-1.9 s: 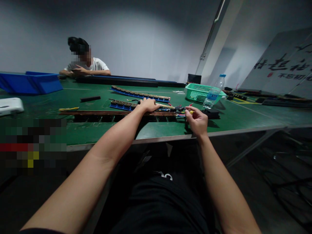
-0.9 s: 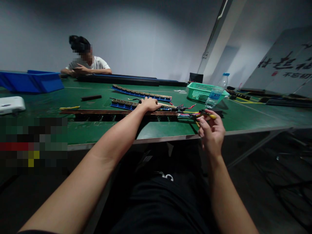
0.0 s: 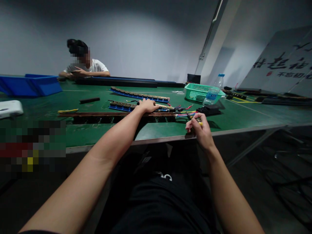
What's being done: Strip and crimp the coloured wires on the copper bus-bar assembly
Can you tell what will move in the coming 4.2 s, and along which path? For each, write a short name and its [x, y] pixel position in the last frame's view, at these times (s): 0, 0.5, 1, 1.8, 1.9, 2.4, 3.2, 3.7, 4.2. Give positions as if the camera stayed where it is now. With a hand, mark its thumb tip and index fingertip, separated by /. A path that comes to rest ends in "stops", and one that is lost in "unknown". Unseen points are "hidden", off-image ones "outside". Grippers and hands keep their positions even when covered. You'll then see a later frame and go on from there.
yellow-handled pliers: [196, 122] [198, 125] [197, 123] [189, 111] [182, 112] [194, 112] [180, 115] [170, 114] [164, 121]
black connector with coloured wires: [209, 111] [210, 119] [209, 115] stops
right hand: [189, 120]/[192, 120] [203, 111]/[200, 119] [191, 126]/[195, 116] [187, 106]/[184, 106] [179, 111]/[178, 111] [192, 110]/[194, 105] [184, 111]/[180, 108] [171, 113]/[169, 109] [159, 123]/[158, 117]

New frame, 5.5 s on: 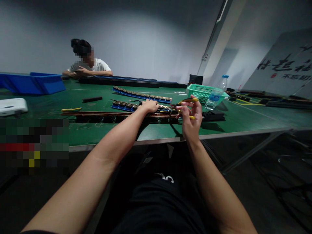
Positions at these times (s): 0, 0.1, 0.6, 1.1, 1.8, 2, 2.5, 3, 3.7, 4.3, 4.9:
yellow-handled pliers: [186, 107] [184, 101] [175, 105] [173, 108] [179, 107] [174, 109] [169, 112] [198, 110] [195, 111] [201, 114] [203, 122]
right hand: [184, 106]/[190, 95] [185, 100]/[190, 89] [179, 100]/[178, 94] [173, 103]/[172, 103] [187, 100]/[182, 100] [174, 103]/[171, 103] [161, 114]/[160, 111] [199, 107]/[200, 102] [191, 109]/[192, 107] [192, 114]/[201, 105] [201, 123]/[208, 112]

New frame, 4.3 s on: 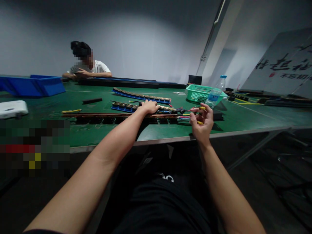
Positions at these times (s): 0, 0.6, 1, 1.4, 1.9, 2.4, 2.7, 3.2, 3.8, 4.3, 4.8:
yellow-handled pliers: [199, 114] [201, 122] [196, 122] [177, 122] [183, 125] [194, 124] [194, 124] [172, 124] [172, 116] stops
black connector with coloured wires: [216, 117] [216, 117] [216, 117] [210, 109] [209, 114] [211, 115] [210, 117] stops
right hand: [191, 114]/[200, 106] [200, 123]/[206, 112] [187, 124]/[194, 112] [178, 129]/[169, 122] [176, 128]/[182, 120] [200, 109]/[193, 116] [202, 109]/[195, 117] [165, 119]/[167, 118] [177, 106]/[169, 105] [176, 108]/[170, 110] [161, 120]/[167, 106]

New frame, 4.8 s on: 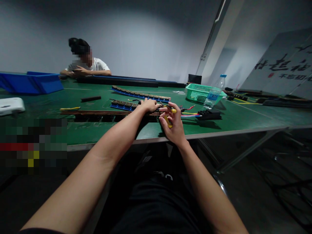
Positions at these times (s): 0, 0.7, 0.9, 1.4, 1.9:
yellow-handled pliers: [169, 115] [179, 110] [172, 109] [167, 112] [200, 108]
right hand: [161, 118]/[167, 104] [180, 104]/[180, 100] [169, 106]/[168, 103] [163, 114]/[161, 108] [203, 106]/[204, 100]

